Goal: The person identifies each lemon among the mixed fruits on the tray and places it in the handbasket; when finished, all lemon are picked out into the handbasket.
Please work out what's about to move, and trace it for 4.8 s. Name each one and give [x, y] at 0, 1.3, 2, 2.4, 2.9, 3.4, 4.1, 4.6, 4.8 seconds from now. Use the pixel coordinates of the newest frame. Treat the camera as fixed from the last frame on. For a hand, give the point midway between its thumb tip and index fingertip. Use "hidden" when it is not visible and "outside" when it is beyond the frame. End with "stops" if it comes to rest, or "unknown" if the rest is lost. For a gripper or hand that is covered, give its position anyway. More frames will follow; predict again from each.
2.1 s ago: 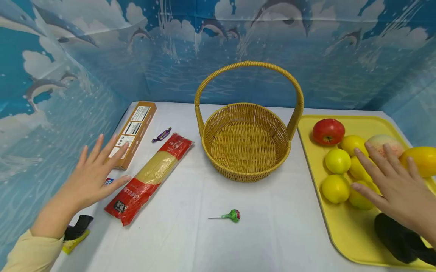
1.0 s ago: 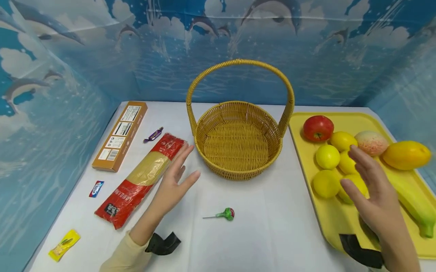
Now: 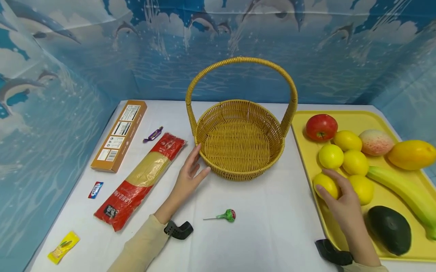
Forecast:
yellow lemon: [326, 186] [337, 133] [252, 136] [231, 145] [223, 156] [221, 157] stops
right hand: [328, 175] [343, 124] [258, 128] [237, 139] [227, 150] [224, 151] [228, 148] [286, 134] [337, 144]

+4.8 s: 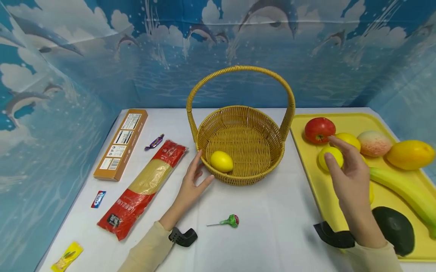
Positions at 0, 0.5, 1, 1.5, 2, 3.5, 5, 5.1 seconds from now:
yellow lemon: [369, 193] [369, 193] [355, 190] [351, 188] [365, 167] [237, 140] [239, 149] [239, 149]
right hand: [335, 145] [368, 170] [367, 175] [362, 178] [375, 160] [243, 135] [301, 114] [325, 114]

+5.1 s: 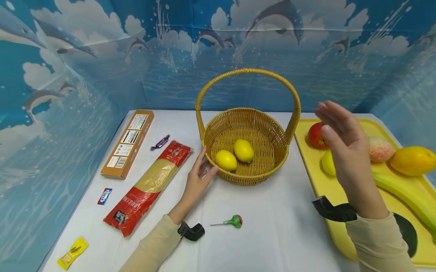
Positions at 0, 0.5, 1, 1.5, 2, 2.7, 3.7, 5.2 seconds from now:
yellow lemon: [329, 162] [329, 162] [330, 162] [322, 161] [330, 155] [312, 135] [251, 163] [252, 166]
right hand: [329, 117] [359, 142] [342, 151] [329, 153] [339, 147] [321, 126] [254, 158] [328, 136]

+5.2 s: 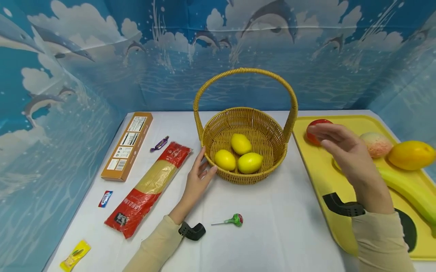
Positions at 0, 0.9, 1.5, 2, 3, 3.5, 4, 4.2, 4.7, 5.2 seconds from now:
yellow lemon: [338, 164] [344, 164] [345, 157] [339, 126] [258, 129] [256, 134] [253, 139] [253, 139] [255, 146] [255, 146]
right hand: [325, 132] [353, 154] [354, 149] [350, 120] [266, 123] [262, 128] [260, 132] [261, 131] [271, 132] [369, 113]

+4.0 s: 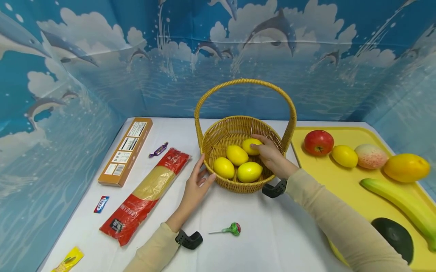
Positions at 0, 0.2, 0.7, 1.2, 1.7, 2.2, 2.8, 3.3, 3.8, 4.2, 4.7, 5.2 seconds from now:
yellow lemon: [345, 156] [345, 156] [345, 156] [345, 156] [345, 156] [345, 156] [340, 153] [341, 152] [354, 139] [366, 121] [301, 115] [248, 123]
right hand: [259, 140] [260, 139] [271, 140] [366, 123] [369, 139] [356, 144] [346, 147] [350, 147] [366, 136] [379, 120] [314, 110] [255, 116]

